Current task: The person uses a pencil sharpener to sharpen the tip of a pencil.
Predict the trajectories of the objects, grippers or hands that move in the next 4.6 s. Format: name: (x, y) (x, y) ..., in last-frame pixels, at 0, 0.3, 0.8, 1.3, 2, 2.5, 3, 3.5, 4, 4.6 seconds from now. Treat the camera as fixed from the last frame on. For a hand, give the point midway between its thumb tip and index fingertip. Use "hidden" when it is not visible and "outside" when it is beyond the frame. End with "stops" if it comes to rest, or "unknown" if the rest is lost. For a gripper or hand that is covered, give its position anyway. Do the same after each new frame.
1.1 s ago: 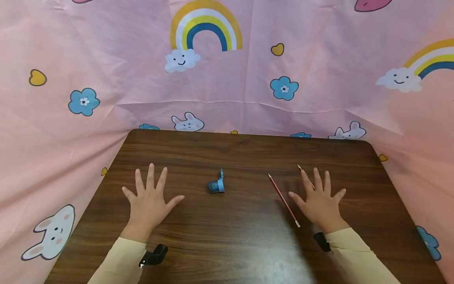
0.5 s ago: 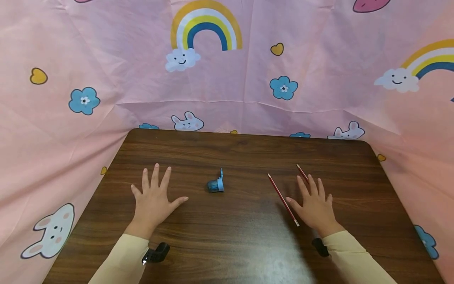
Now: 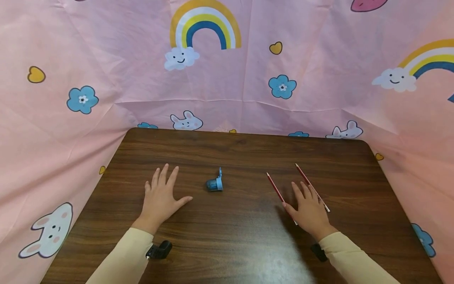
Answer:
blue pencil sharpener with flip lid: (216, 184) (216, 184) (216, 184) (216, 184) (216, 184) (217, 184) (218, 183) (218, 182) (214, 177) (211, 175)
red striped pencil: (282, 199) (282, 199) (282, 199) (282, 199) (282, 199) (282, 199) (282, 198) (282, 198) (284, 190) (284, 184)
left hand: (177, 182) (183, 183) (192, 183) (204, 182) (211, 184) (212, 187) (212, 187) (212, 185) (208, 179) (206, 179)
right hand: (281, 193) (279, 198) (279, 200) (281, 202) (280, 205) (278, 205) (278, 206) (279, 205) (284, 197) (283, 190)

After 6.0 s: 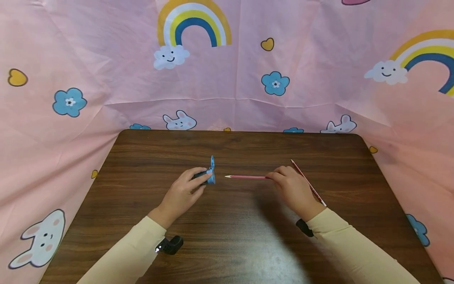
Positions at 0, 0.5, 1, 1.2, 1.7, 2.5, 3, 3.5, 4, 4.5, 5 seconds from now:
blue pencil sharpener with flip lid: (209, 176) (212, 178) (216, 182) (217, 183) (215, 184) (215, 188) (213, 186) (213, 183) (212, 186) stops
red striped pencil: (255, 177) (250, 178) (244, 180) (244, 180) (243, 183) (243, 190) (241, 187) (241, 183) (241, 187) stops
left hand: (202, 181) (205, 183) (209, 187) (210, 188) (210, 189) (208, 193) (207, 192) (206, 187) (206, 191) (203, 187) (204, 191)
right hand: (261, 179) (256, 178) (254, 179) (253, 180) (250, 183) (249, 191) (247, 191) (251, 181) (248, 191) (251, 183) (250, 192)

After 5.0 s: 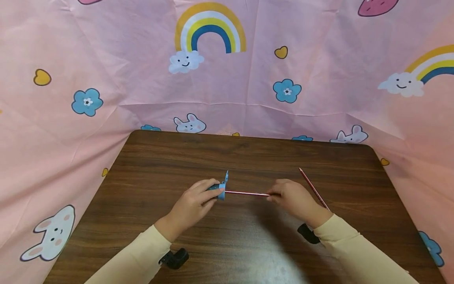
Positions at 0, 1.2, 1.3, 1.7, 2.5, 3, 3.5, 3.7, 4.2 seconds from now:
red striped pencil: (248, 193) (247, 184) (247, 184) (248, 188) (248, 185) (248, 194) (248, 190) (247, 186) (247, 196)
right hand: (258, 198) (257, 181) (257, 180) (259, 184) (256, 183) (255, 196) (252, 191) (255, 183) (253, 202)

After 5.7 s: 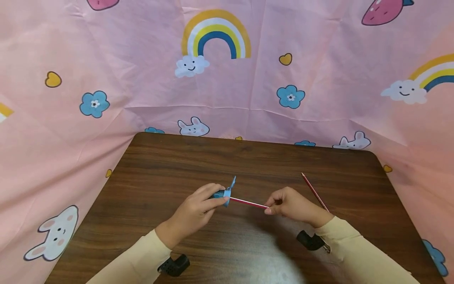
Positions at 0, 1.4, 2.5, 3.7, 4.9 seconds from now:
red striped pencil: (252, 204) (250, 196) stops
right hand: (257, 212) (256, 199) (260, 190) (251, 190) (249, 190)

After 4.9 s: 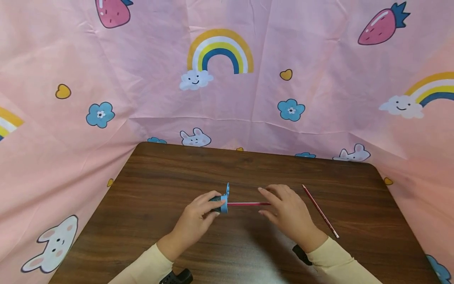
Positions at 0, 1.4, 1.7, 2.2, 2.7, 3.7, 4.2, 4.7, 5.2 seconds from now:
red striped pencil: (250, 204) (251, 206) (250, 216) (251, 206) (249, 208) (250, 202) (250, 206) (250, 213) (251, 206)
right hand: (251, 200) (258, 204) (256, 223) (253, 206) (255, 208) (258, 201) (256, 203) (256, 219) (253, 209)

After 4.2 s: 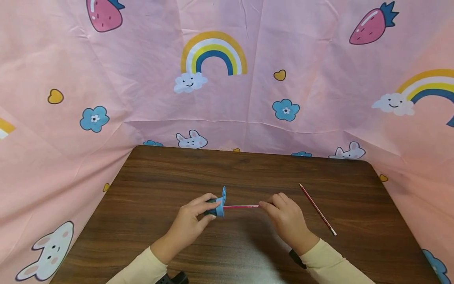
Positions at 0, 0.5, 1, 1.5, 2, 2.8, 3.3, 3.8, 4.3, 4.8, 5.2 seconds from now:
red striped pencil: (246, 207) (246, 214) (248, 207) (248, 205) (251, 215) (248, 212) (250, 208) (251, 208) (262, 204) (265, 200) (272, 197)
right hand: (252, 204) (252, 220) (250, 209) (254, 201) (253, 221) (253, 215) (254, 212) (256, 210) (265, 208) (266, 207) (271, 205)

